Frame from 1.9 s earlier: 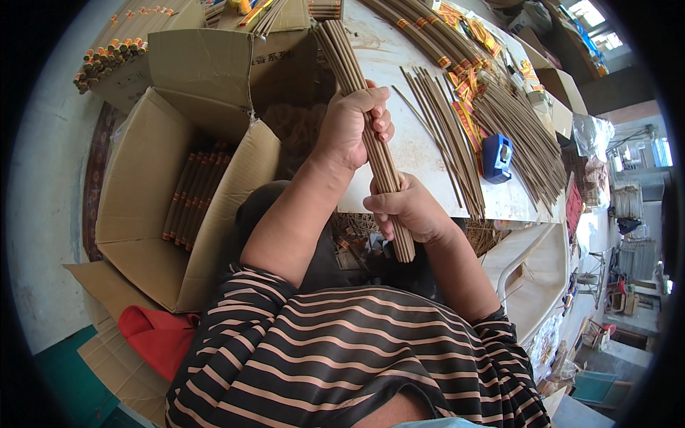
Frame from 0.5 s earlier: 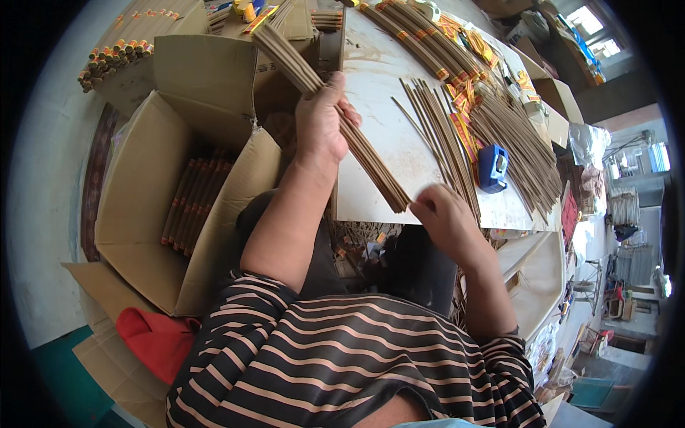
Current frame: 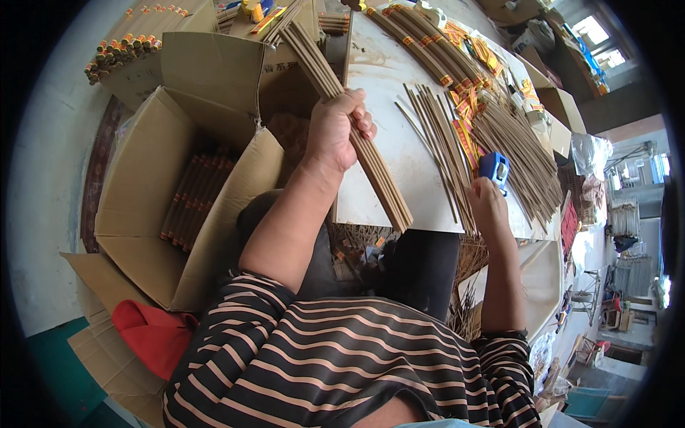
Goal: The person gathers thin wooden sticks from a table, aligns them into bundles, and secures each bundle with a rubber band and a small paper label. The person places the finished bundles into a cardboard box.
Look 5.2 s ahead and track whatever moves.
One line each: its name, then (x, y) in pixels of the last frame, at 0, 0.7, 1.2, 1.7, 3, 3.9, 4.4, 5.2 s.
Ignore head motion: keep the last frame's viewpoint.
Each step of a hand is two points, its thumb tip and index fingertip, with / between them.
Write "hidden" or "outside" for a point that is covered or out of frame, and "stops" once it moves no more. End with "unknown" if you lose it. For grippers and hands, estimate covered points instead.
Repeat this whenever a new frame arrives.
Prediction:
bundle of thin wooden sticks: (352, 126) (355, 121) (356, 120) (358, 119) (359, 123) (355, 125) (322, 113) (356, 121)
pair of thin wooden sticks: hidden hidden hidden hidden hidden (365, 139) (412, 191) hidden
left hand: (362, 90)/(352, 104) (373, 94)/(364, 111) (371, 92)/(366, 119) (375, 92)/(368, 117) (378, 97)/(373, 110) (366, 88)/(363, 102) (323, 72)/(320, 88) (369, 95)/(361, 111)
right hand: (470, 187)/(477, 188) (368, 191)/(380, 192) (376, 176)/(391, 171) (372, 178)/(386, 172) (375, 184)/(384, 180) (378, 185)/(383, 180) (451, 252)/(455, 245) (389, 178)/(386, 175)

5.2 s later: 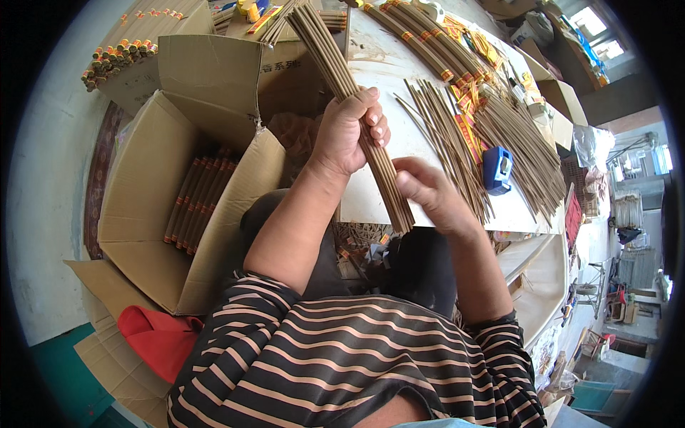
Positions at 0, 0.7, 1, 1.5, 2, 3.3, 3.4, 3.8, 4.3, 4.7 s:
bundle of thin wooden sticks: (361, 118) (344, 109) (346, 110) (350, 112) (316, 106) (338, 117) (336, 117) (409, 114) (448, 130) (438, 138)
single thin wooden stick: hidden hidden hidden (359, 122) (409, 183) hidden hidden hidden hidden hidden
left hand: (373, 91)/(366, 108) (350, 73)/(351, 105) (356, 76)/(357, 106) (360, 78)/(358, 101) (308, 64)/(314, 84) (339, 69)/(337, 91) (331, 66)/(334, 89) (473, 103)/(447, 105) (487, 142)/(471, 147) (480, 142)/(462, 149)
right hand: (395, 175)/(392, 172) (367, 176)/(390, 166) (375, 169)/(391, 166) (378, 170)/(390, 167) (454, 239)/(461, 232) (370, 190)/(386, 189) (367, 195)/(383, 193) (384, 179)/(393, 172) (400, 161)/(401, 141) (397, 160)/(398, 142)

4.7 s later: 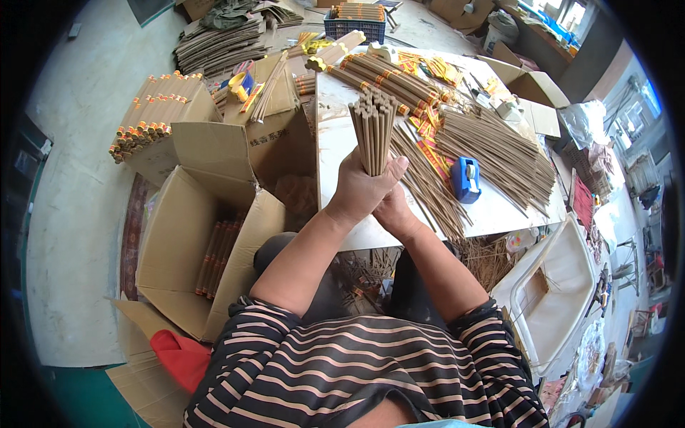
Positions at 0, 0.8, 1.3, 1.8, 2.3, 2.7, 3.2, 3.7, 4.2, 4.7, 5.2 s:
bundle of thin wooden sticks: (376, 166) (356, 203) (361, 180) (372, 159) (378, 171) (371, 173) (362, 169) (359, 164) (420, 241) (409, 242) (392, 234)
left hand: (401, 157)/(387, 168) (373, 143)/(356, 163) (394, 101)/(363, 107) (409, 119)/(394, 131) (416, 166)/(397, 179) (399, 167)/(386, 178) (397, 171)/(381, 185) (392, 170)/(376, 183) (432, 269)/(418, 267) (414, 278)/(398, 275) (377, 254)/(383, 273)
right hand: (355, 193)/(354, 179) (347, 246)/(365, 252) (357, 224)/(366, 221) (357, 194)/(364, 192) (356, 202)/(361, 185) (356, 203)/(360, 189) (352, 215)/(355, 192) (371, 249)/(369, 214) (441, 172)/(443, 195) (430, 173)/(433, 196) (406, 170)/(412, 188)

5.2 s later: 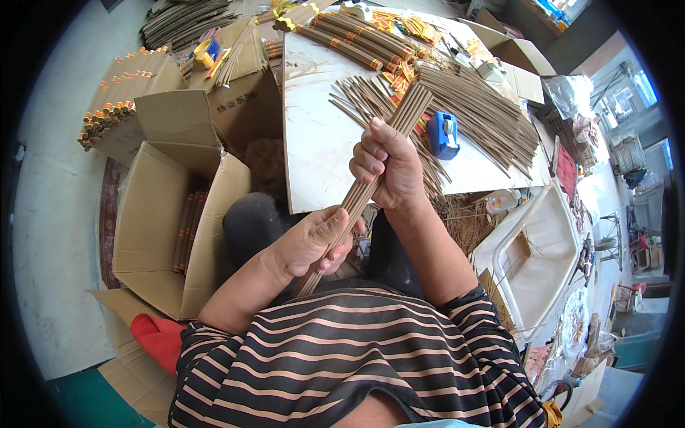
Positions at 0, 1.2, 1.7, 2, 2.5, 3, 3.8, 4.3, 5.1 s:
bundle of thin wooden sticks: (363, 189) (325, 153) (324, 154) (323, 155) (320, 155) (321, 156) (320, 155) (320, 155) (326, 153)
left hand: (346, 212)/(355, 234) (340, 177)/(329, 184) (338, 177)/(327, 186) (337, 178)/(328, 187) (334, 179)/(326, 187) (333, 182)/(325, 187) (332, 181)/(326, 188) (333, 180)/(326, 188) (341, 178)/(331, 185)
right hand: (376, 120)/(384, 139) (405, 109)/(414, 110) (412, 106)/(417, 105) (409, 114)/(415, 114) (407, 116)/(413, 113) (409, 116)/(417, 112) (414, 104)/(430, 108) (420, 97)/(430, 104) (420, 104)/(417, 104)

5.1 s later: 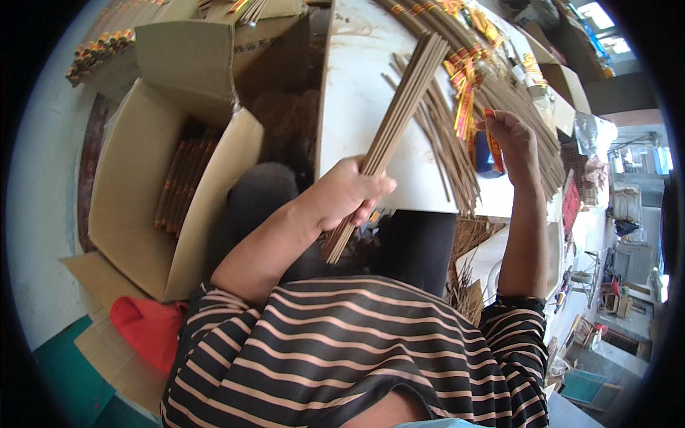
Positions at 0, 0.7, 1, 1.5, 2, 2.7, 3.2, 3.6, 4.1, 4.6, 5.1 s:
bundle of thin wooden sticks: (381, 148) (396, 195) (394, 203) (384, 245) (392, 268) (393, 266) (392, 262) (393, 267) (389, 242) (391, 248) (403, 271)
red and yellow paper label: (493, 144) (402, 191) (399, 197) (377, 250) (386, 270) (388, 270) (389, 266) (388, 271) (382, 253) (384, 253) (397, 279)
left hand: (394, 185)/(378, 188) (407, 230)/(402, 221) (403, 233)/(397, 223) (382, 277)/(380, 260) (400, 293)/(394, 292) (376, 254)/(372, 299) (378, 257)/(387, 286) (377, 255)/(372, 301) (368, 250)/(373, 275) (375, 260)/(387, 268) (388, 278)/(389, 299)
right hand: (487, 119)/(481, 116) (406, 194)/(417, 211) (399, 201)/(416, 218) (380, 257)/(384, 243) (389, 273)/(388, 257) (387, 278)/(386, 263) (387, 277)/(387, 262) (388, 281)/(389, 258) (381, 265)/(396, 261) (385, 268)/(375, 261) (406, 293)/(387, 265)

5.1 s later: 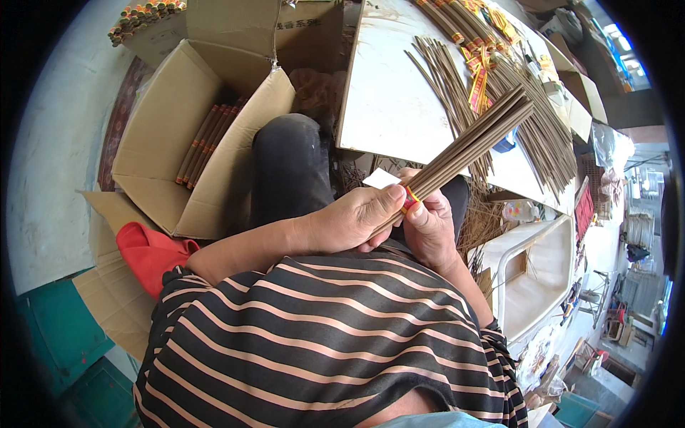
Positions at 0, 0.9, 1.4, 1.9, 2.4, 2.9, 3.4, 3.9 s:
bundle of thin wooden sticks: (415, 189) (420, 183) (424, 180) (426, 183) (418, 169) (414, 167) (422, 173) (437, 172)
red and yellow paper label: (409, 198) (405, 187) (407, 190) (410, 192) (412, 186) (407, 177) (411, 179) (419, 186)
left hand: (400, 188)/(400, 226) (409, 188)/(397, 198) (410, 195)/(416, 164) (406, 202)/(419, 160) (389, 184)/(414, 152) (391, 188)/(410, 146) (408, 201)/(419, 154) (424, 180)/(418, 196)
right hand: (418, 208)/(400, 186) (417, 185)/(411, 176) (421, 180)/(416, 176) (424, 176)/(415, 180) (423, 166)/(413, 180) (408, 177)/(412, 168) (421, 187)/(423, 165) (426, 190)/(429, 165)

